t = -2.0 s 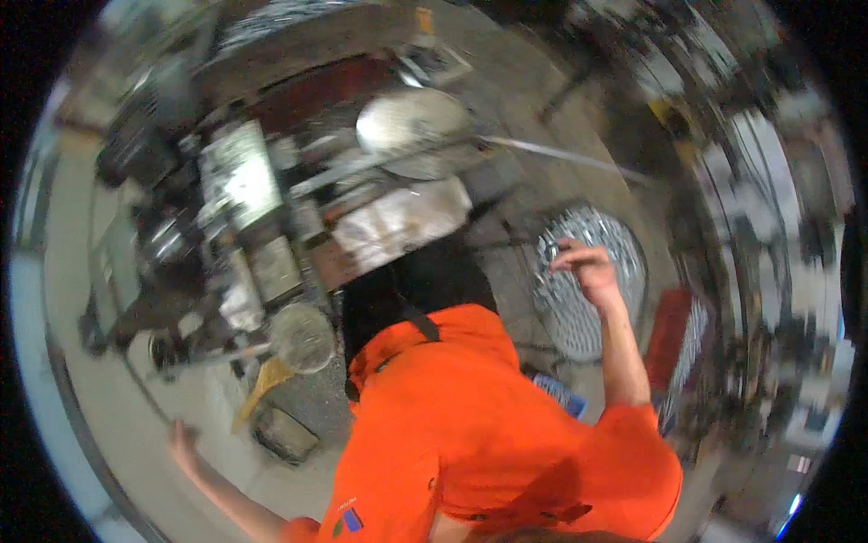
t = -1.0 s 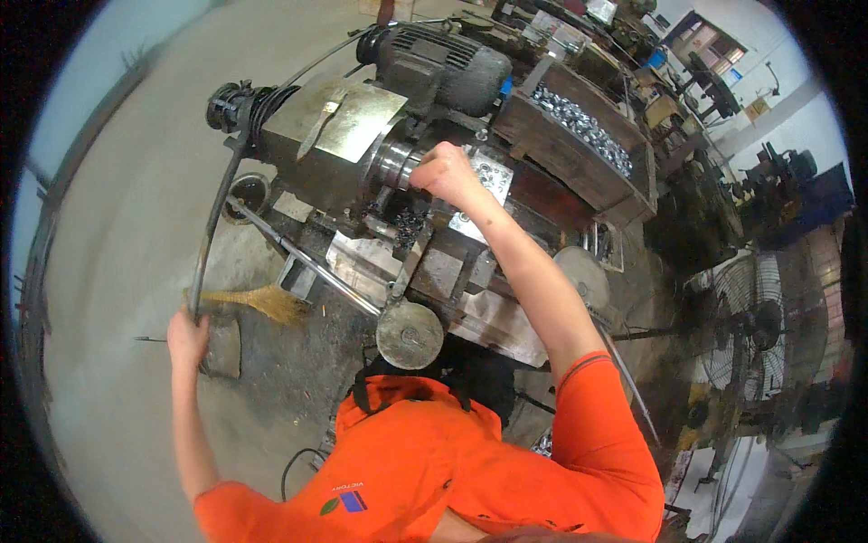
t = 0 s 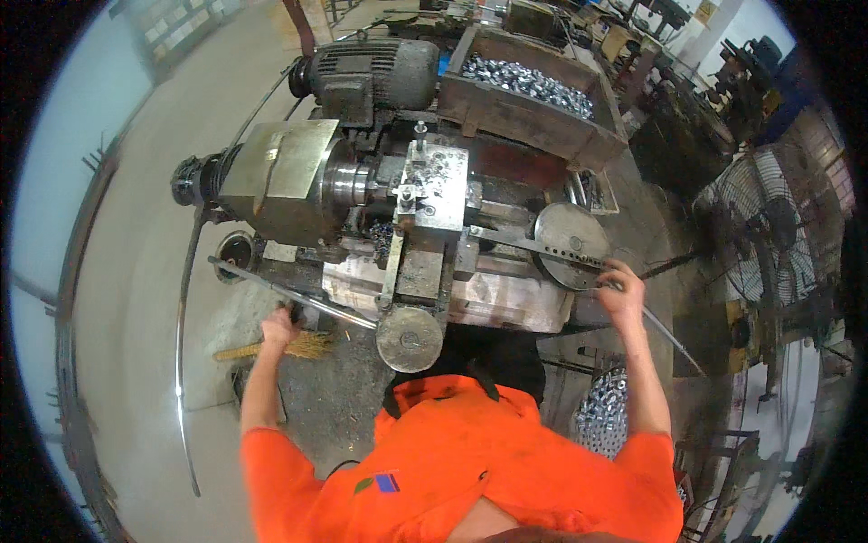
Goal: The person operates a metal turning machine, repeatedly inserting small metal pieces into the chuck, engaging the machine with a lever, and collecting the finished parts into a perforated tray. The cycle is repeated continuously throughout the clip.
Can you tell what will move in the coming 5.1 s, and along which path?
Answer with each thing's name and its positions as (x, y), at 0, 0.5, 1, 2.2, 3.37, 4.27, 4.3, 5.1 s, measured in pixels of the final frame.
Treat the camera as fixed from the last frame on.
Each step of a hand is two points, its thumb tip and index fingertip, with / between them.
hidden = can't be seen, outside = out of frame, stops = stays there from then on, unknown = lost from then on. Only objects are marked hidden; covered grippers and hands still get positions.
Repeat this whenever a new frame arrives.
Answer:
long steel chuck lever: (182, 319) (182, 319) (182, 319) (182, 319) (168, 298) (201, 295) (203, 287) (193, 279)
steel feed lever with large disc: (643, 311) (618, 306) (590, 331) (647, 305) stops
left hand: (297, 320)/(287, 308) (241, 285)/(242, 290) (256, 266)/(259, 281) (303, 308)/(292, 318) (169, 343)/(164, 352) (212, 353)/(197, 353) (210, 352)/(196, 352) (211, 333)/(209, 327)
right hand: (602, 290)/(602, 278) (649, 363)/(655, 360) (580, 416)/(578, 412) (592, 360)/(599, 344) (370, 210)/(374, 198) (475, 110)/(474, 81) (476, 113)/(474, 81) (573, 444)/(578, 435)

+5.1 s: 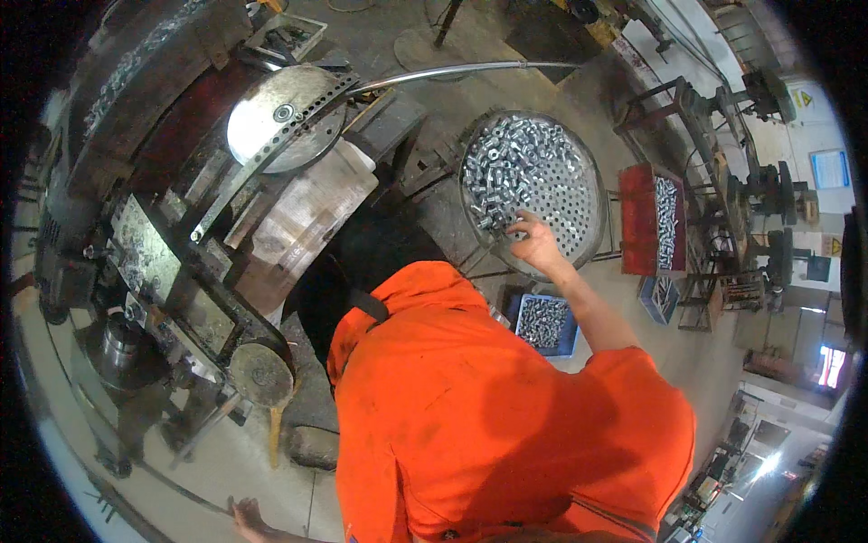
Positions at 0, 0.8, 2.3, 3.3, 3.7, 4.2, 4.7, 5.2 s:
long steel chuck lever: (183, 491) (177, 484) (215, 506) (213, 528) stops
steel feed lever with large disc: (420, 75) (420, 75) (420, 75) (420, 75) (426, 82) (398, 156) (408, 135) (411, 82)
metal tool carriage block: (144, 247) (144, 247) (144, 247) (144, 247) (166, 226) (144, 251) (144, 261) (144, 249)
small shiny metal piece: (515, 232) (514, 218) hidden (129, 313) stops
left hand: (229, 496)/(226, 491) (225, 496)/(221, 491) (269, 507)/(275, 516) (244, 412)/(234, 410) (207, 440)/(209, 438) (182, 433)/(196, 436) (185, 436)/(201, 437) (211, 424)/(215, 428)
right hand: (514, 245)/(510, 233) (523, 248)/(516, 238) (139, 319)/(138, 305) (366, 111)/(352, 100) (496, 89)/(496, 78) (475, 215)/(473, 210) (489, 168)/(494, 157) (431, 134)/(427, 90)

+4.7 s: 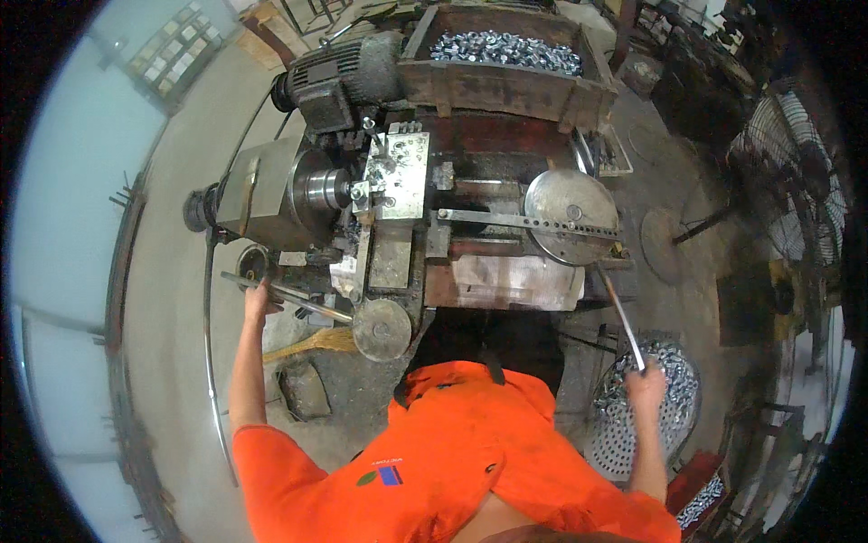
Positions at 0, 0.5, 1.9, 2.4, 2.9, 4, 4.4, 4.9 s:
long steel chuck lever: (208, 337) (208, 337) (214, 309) (228, 300) (220, 273) (218, 296) (230, 314) (231, 315)
steel feed lever with large disc: (614, 301) (648, 272) stops
small shiny metal piece: hidden hidden hidden hidden hidden (639, 375) (390, 203) hidden
left hand: (269, 274)/(274, 288) (289, 292)/(285, 295) (225, 352)/(223, 363) (247, 331)/(243, 331) (232, 319)/(233, 325) (233, 318)/(231, 319) (248, 362)/(238, 362) (253, 365)/(244, 367)
right hand: (634, 372)/(644, 368) (627, 315)/(652, 284) (348, 206)/(348, 194) (429, 93)/(425, 71) (628, 352)/(632, 336) (637, 386)/(633, 371) (392, 219)/(381, 206) (359, 190)/(367, 181)

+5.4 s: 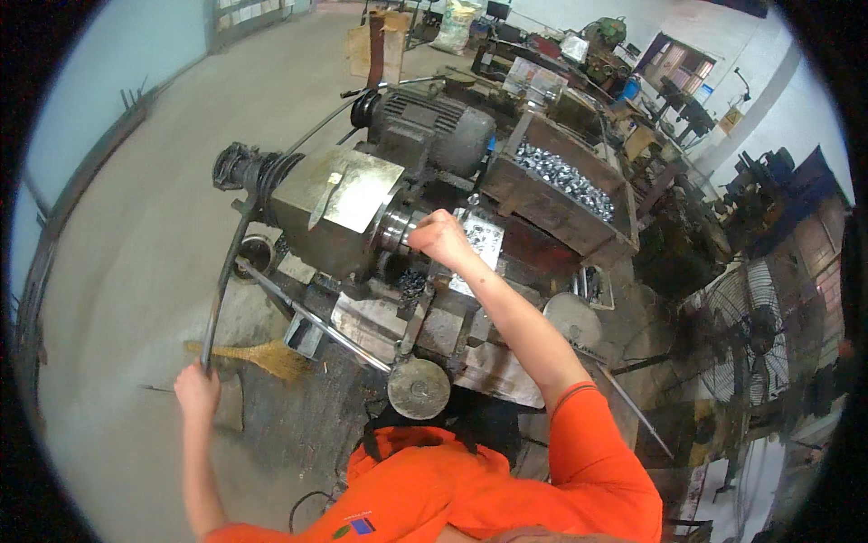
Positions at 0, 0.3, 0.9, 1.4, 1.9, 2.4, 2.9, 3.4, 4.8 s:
long steel chuck lever: (216, 305) (168, 282) (180, 303) (180, 303) (180, 303) (180, 303) (180, 303) (180, 303) (213, 302)
steel feed lever with large disc: (612, 381) (612, 381) (612, 381) (609, 384) (564, 413) (566, 411) (613, 384) stops
metal tool carriage block: (480, 247) (480, 247) (480, 247) (455, 250) (465, 251) (454, 250) (468, 253) stops
left hand: (207, 371)/(197, 370) (140, 325)/(136, 326) (290, 347)/(278, 341) (258, 322)/(257, 321) (267, 274)/(262, 288) (265, 276)/(259, 288) (262, 305)/(257, 313) (308, 335)/(295, 340) (213, 365)/(198, 373)
right hand: (413, 241)/(418, 240) (427, 238)/(428, 238) (592, 353)/(590, 344) (626, 419)/(639, 409) (555, 478)/(554, 473) (564, 474)/(569, 464) (599, 413)/(625, 395) (551, 435)/(556, 424) (412, 259)/(416, 247)

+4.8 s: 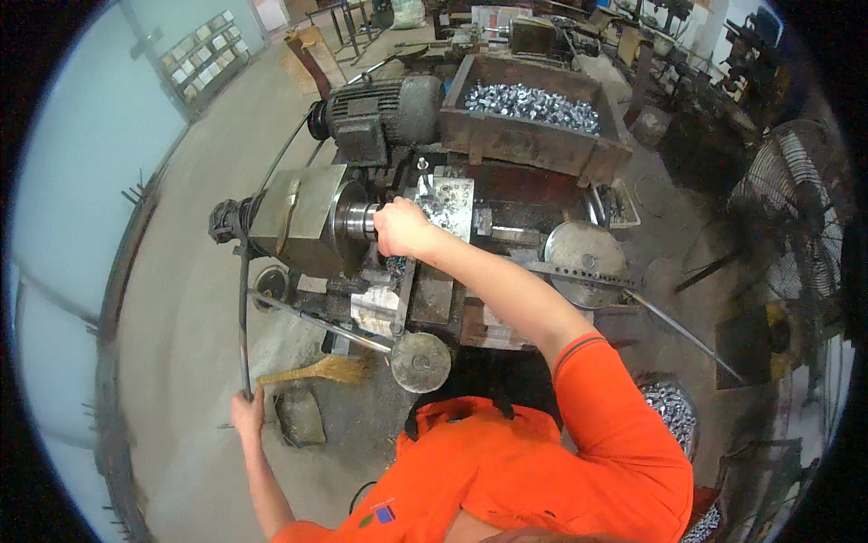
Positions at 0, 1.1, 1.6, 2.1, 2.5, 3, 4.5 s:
long steel chuck lever: (241, 339) (226, 296) (226, 296) (238, 310) (241, 352) (246, 351) (212, 329)
small shiny metal piece: hidden (630, 455) (609, 449) (627, 434) (450, 254) hidden (390, 227)
left hand: (259, 391)/(250, 402) (238, 345)/(238, 345) (238, 350)/(238, 348) (249, 355)/(248, 357) (256, 395)/(245, 393) (264, 407)/(255, 412) (207, 345)/(202, 341)
right hand: (387, 243)/(388, 230) (624, 459)/(629, 451) (604, 454)/(604, 457) (624, 439)/(625, 438) (466, 281)/(453, 271) (392, 240)/(393, 235) (658, 302)/(663, 286)

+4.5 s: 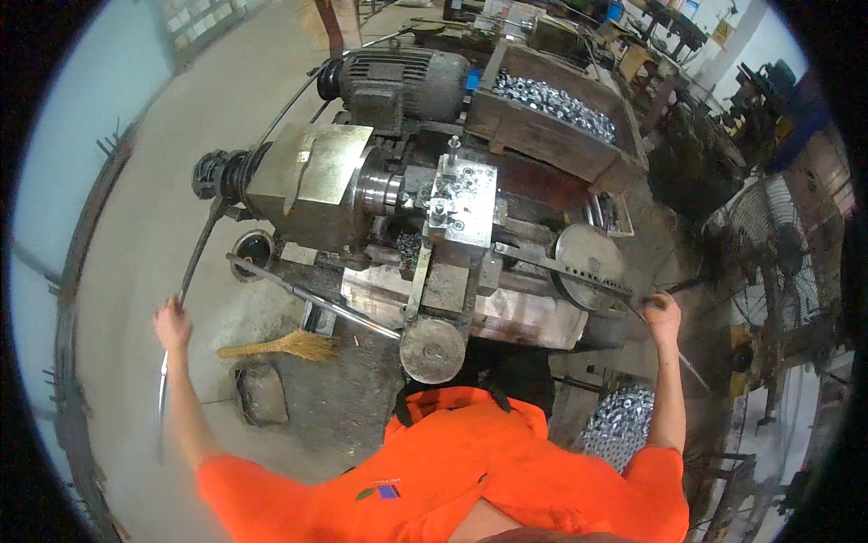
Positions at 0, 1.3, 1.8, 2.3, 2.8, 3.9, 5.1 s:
long steel chuck lever: (186, 285) (192, 319) (192, 319) (192, 319) (192, 319) (225, 312) (209, 253)
steel feed lever with large disc: (644, 319) (596, 347) (642, 321) stops
left hand: (179, 303)/(174, 299) (272, 366)/(268, 363) (294, 315)/(285, 310) (328, 314)/(317, 318) (273, 314)/(263, 303) (237, 379)/(226, 384) (219, 303)/(222, 299)
right hand: (649, 313)/(655, 299) (588, 415)/(591, 409) (657, 348)/(673, 329) (616, 372)/(623, 360) (543, 237)/(538, 214) (413, 213)/(417, 205) (593, 461)/(600, 452)

